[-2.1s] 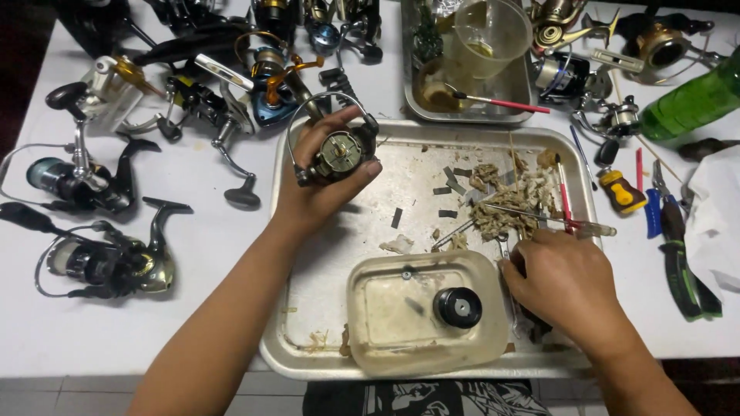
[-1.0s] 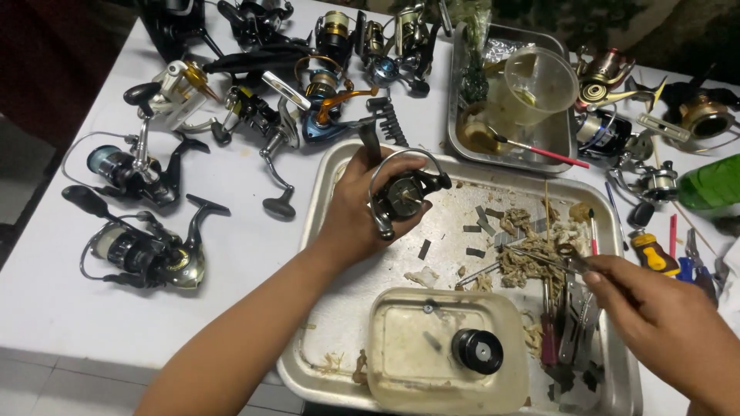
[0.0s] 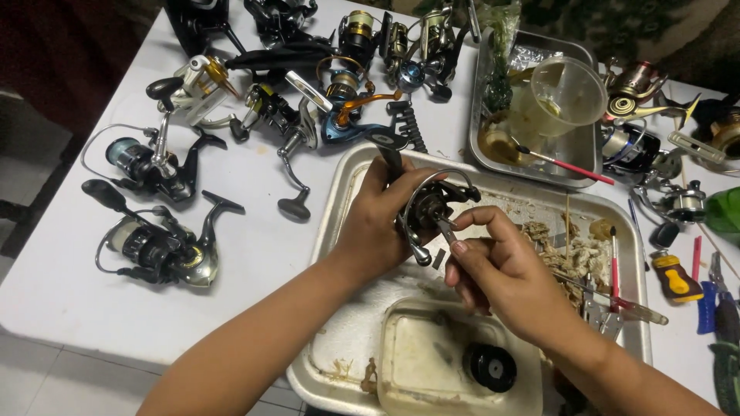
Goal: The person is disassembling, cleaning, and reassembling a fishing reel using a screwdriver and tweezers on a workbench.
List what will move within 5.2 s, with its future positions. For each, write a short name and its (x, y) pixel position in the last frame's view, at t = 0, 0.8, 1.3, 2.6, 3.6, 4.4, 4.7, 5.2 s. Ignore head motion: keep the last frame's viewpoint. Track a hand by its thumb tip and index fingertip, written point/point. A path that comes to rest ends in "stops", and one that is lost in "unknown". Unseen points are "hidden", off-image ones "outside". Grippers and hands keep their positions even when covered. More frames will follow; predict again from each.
black spinning reel without spool: (425, 208) (436, 222) (427, 214) (427, 211) (432, 217) (418, 196) (420, 197) (405, 176)
small steel wrench: (451, 235) (462, 241) (456, 241) (458, 238) (461, 235) (563, 277) (542, 287) (538, 311)
left hand: (436, 212)/(439, 169) (443, 242)/(461, 196) (443, 219)/(439, 175) (441, 228)/(442, 180) (439, 233)/(449, 187) (442, 220)/(426, 180) (444, 221)/(424, 182) (430, 199)/(409, 164)
right hand: (455, 248)/(454, 232) (476, 257)/(463, 245) (466, 261)/(449, 230) (466, 256)/(449, 224) (462, 263)/(449, 242) (565, 292)/(562, 268) (541, 299)/(538, 271) (502, 246)/(508, 240)

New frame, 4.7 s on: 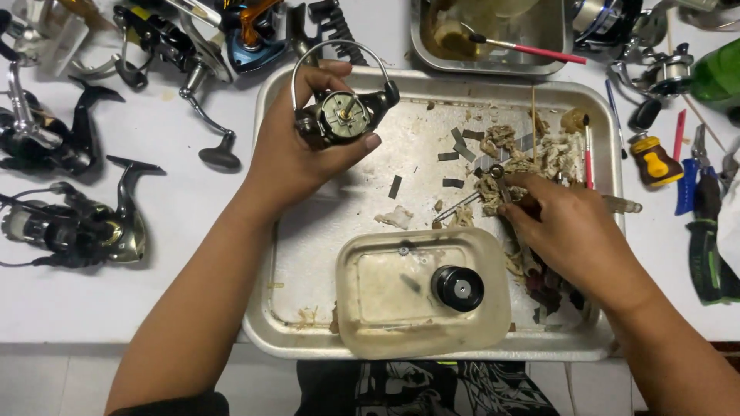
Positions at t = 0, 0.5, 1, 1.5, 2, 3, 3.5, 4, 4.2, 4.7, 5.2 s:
black spinning reel without spool: (342, 116) (317, 91) (300, 79) (298, 76) (300, 78) (295, 76) (303, 81) (335, 107) (338, 111) (346, 115) (344, 117)
small steel wrench: (505, 196) (501, 224) stops
small red shaft collar: hidden (373, 120) (373, 120) (373, 120) (371, 118) hidden hidden (420, 97) (413, 101) (384, 114) (375, 118)
left hand: (375, 140)/(343, 97) (352, 116)/(319, 75) (332, 97)/(295, 62) (329, 93)/(293, 61) (329, 95)/(293, 63) (326, 94)/(287, 62) (334, 98)/(295, 67) (363, 126)/(332, 87) (368, 134)/(339, 93) (370, 139)/(343, 95) (365, 141)/(345, 95)
right hand: (505, 210)/(501, 180) (453, 159)/(461, 151) (374, 132)/(389, 125) (388, 109)/(388, 101) (375, 120)/(375, 111) (365, 122)/(378, 115) (365, 125)/(378, 117) (409, 92)/(426, 86) (402, 106)/(407, 88) (366, 115)/(375, 103) (351, 117)/(365, 111)

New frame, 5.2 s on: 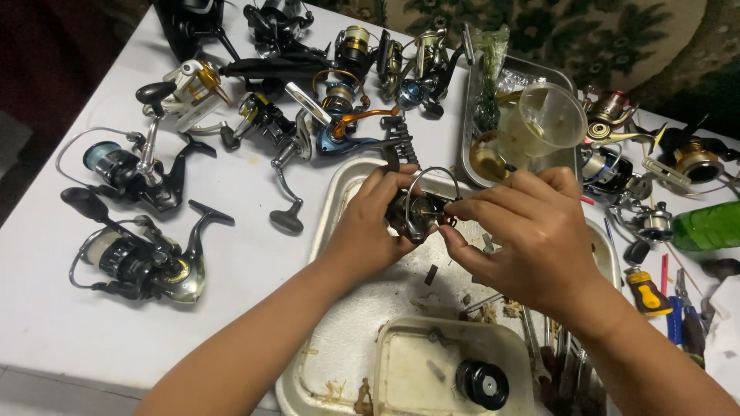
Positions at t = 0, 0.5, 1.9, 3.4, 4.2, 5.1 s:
black spinning reel without spool: (415, 211) (417, 212) (416, 220) (426, 241) stops
small red shaft collar: (449, 220) (443, 216) (437, 223) hidden (456, 246) (453, 252)
left hand: (428, 233)/(420, 195) (414, 238)/(421, 197) (429, 241)/(428, 200) (435, 263)/(439, 228) (439, 268)/(443, 229) (441, 274)/(448, 233)
right hand: (439, 218)/(454, 217) (434, 219)/(446, 214) (431, 229)/(443, 213) (439, 241)/(461, 242) (454, 253)/(463, 235) (452, 267)/(466, 244)

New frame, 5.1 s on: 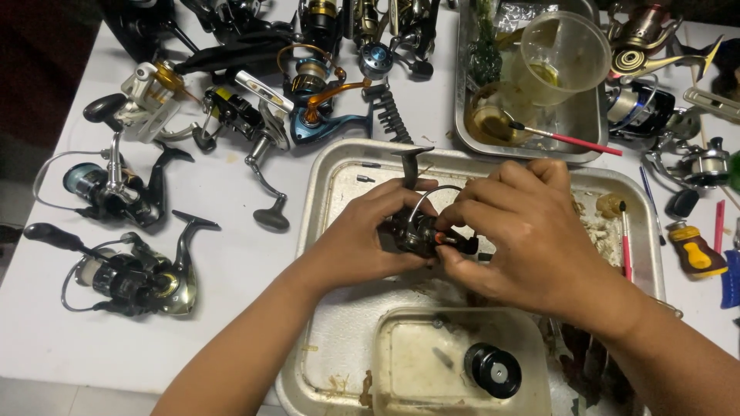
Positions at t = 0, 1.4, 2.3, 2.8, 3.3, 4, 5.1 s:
black spinning reel without spool: (415, 230) (413, 233) (411, 217) (358, 163) (386, 195) (404, 217) (411, 224)
small red shaft collar: (441, 237) (440, 242) (419, 221) (360, 162) (391, 196) (416, 223) hidden
left hand: (430, 262)/(433, 216) (435, 264)/(436, 216) (428, 249)/(424, 200) (386, 185)/(362, 147) (408, 224)/(391, 176) (414, 248)/(418, 203) (423, 258)/(420, 203)
right hand: (440, 254)/(455, 226) (447, 259)/(435, 225) (519, 217)/(536, 182) (440, 199)/(435, 195) (437, 206)/(435, 194) (426, 214)/(426, 202) (413, 212)/(438, 203)

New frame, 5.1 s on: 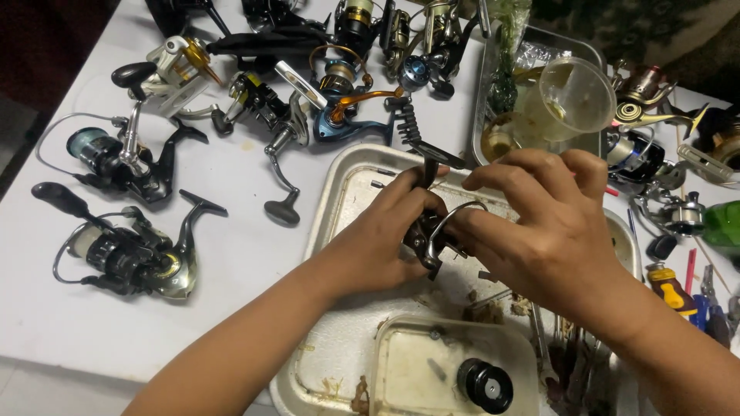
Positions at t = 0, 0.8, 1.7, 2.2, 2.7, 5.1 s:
black spinning reel without spool: (430, 233) (430, 239) (418, 224) (417, 221) (425, 228) (427, 231)
left hand: (437, 268)/(443, 214) (436, 236)/(438, 228) (421, 218)/(422, 210) (419, 211)/(421, 202) (426, 221)/(432, 209) (421, 219)/(428, 213)
right hand: (441, 222)/(468, 216) (435, 225)/(470, 223) (628, 323)/(627, 315) unknown

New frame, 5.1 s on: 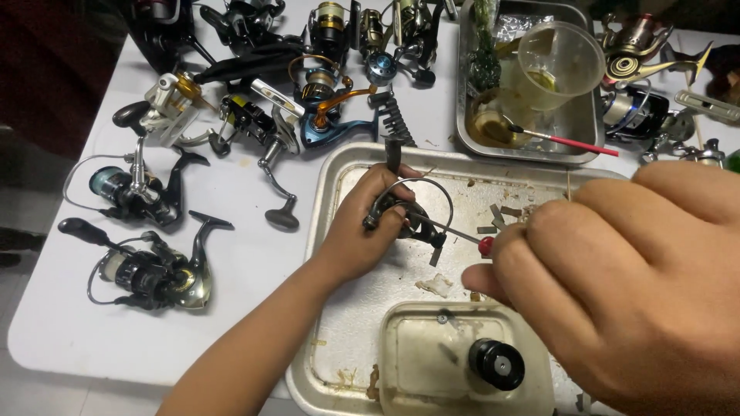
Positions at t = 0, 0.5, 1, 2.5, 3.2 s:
black spinning reel without spool: (407, 217) (404, 213) (408, 213) (425, 221) (422, 224)
long screwdriver with red and clear handle: hidden hidden (474, 241) (602, 309) (599, 311)
left hand: (398, 206)/(408, 199) (396, 205)/(404, 198) (398, 202)/(403, 196) (425, 223)/(427, 209) (443, 233)/(417, 178)

